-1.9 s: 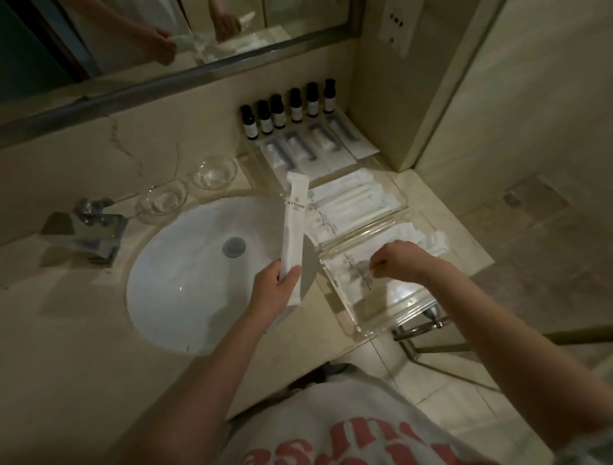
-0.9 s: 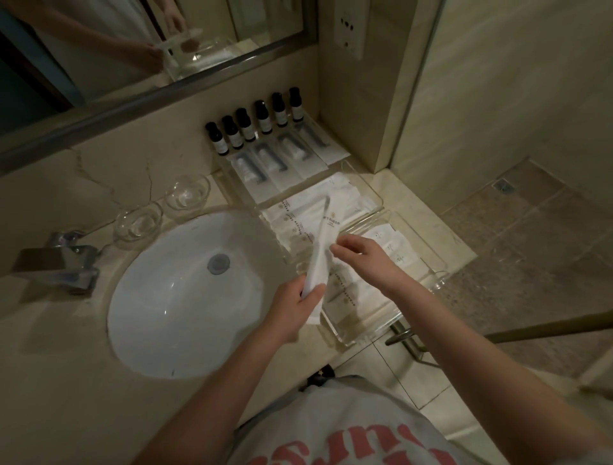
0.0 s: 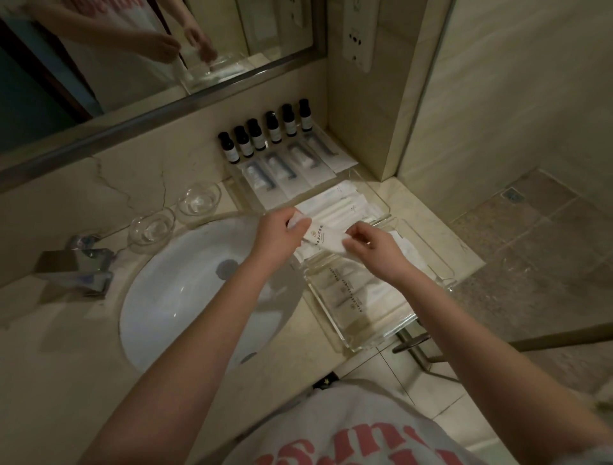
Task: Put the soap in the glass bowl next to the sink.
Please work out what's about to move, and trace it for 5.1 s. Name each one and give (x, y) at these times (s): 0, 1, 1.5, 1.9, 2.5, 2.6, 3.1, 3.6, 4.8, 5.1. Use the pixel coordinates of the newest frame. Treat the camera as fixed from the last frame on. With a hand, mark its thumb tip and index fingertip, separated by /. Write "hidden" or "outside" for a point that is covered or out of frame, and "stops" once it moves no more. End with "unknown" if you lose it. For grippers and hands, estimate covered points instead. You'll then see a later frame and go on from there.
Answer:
long white toiletry packet: (328, 239) (372, 283) (374, 286) (377, 287) (364, 282) (364, 282) (364, 282) hidden hidden hidden
left hand: (306, 218)/(307, 226) (348, 303)/(348, 281) (351, 318)/(353, 283) (353, 326)/(361, 307) (347, 304)/(352, 286) (332, 288)/(334, 271) (178, 313)/(170, 290) outside outside outside
right hand: (345, 241)/(346, 243) (392, 307)/(379, 296) (388, 305)/(382, 299) (406, 291)/(416, 272) (381, 280)/(388, 255) (363, 277)/(366, 251) (222, 303)/(219, 273) (37, 356)/(29, 326) outside outside

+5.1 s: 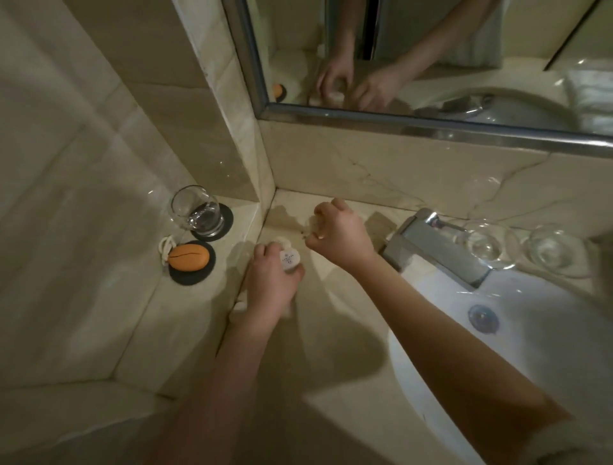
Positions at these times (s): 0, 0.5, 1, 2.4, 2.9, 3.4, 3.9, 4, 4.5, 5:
small round white soap: (315, 225) (518, 234) hidden (578, 251) stops
small round white soap: (289, 258) (471, 227) (549, 242) stops
small round white soap: (282, 244) (282, 244) (282, 244) (282, 244) (282, 244) (282, 244) (282, 244) (277, 246) (304, 282) (392, 287)
small round white soap: (239, 309) (239, 309) (239, 309) (239, 309) (239, 309) hidden hidden hidden (258, 316) (335, 289)
left hand: (301, 265)/(281, 249) (491, 238)/(463, 216) (562, 249)/(540, 230) (556, 253)/(543, 226) (506, 276)/(487, 246) (297, 322)/(275, 296) (249, 318)/(245, 299) (247, 317)/(246, 300) (269, 318)/(249, 309) (347, 299)/(333, 275)
right hand: (312, 235)/(318, 214) (509, 243)/(519, 226) (577, 255)/(584, 247) (576, 263)/(576, 231) (554, 284)/(555, 254) (351, 307)/(341, 277) (280, 259)/(281, 231) (273, 261)/(271, 230) (305, 289)/(297, 274) (390, 303)/(383, 282)

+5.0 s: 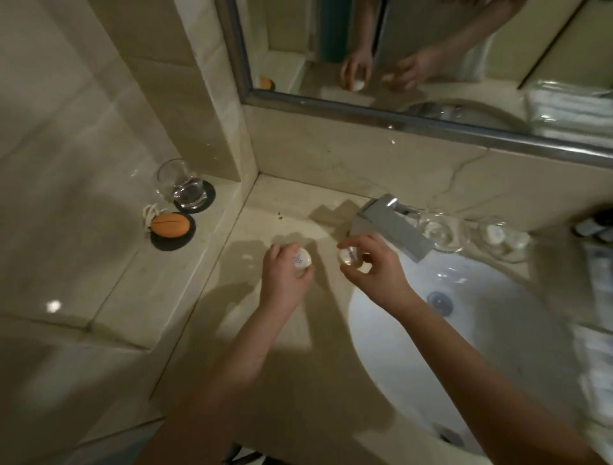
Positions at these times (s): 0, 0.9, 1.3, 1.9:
small round white soap: (349, 256) (448, 231) stops
small round white soap: (301, 259) (437, 224) stops
left hand: (309, 267)/(299, 246) (435, 226)/(436, 215) (432, 231)/(433, 212) (430, 230)/(430, 218)
right hand: (344, 268)/(339, 248) (460, 239)/(448, 212) (444, 243)/(461, 226) (447, 238)/(452, 220)

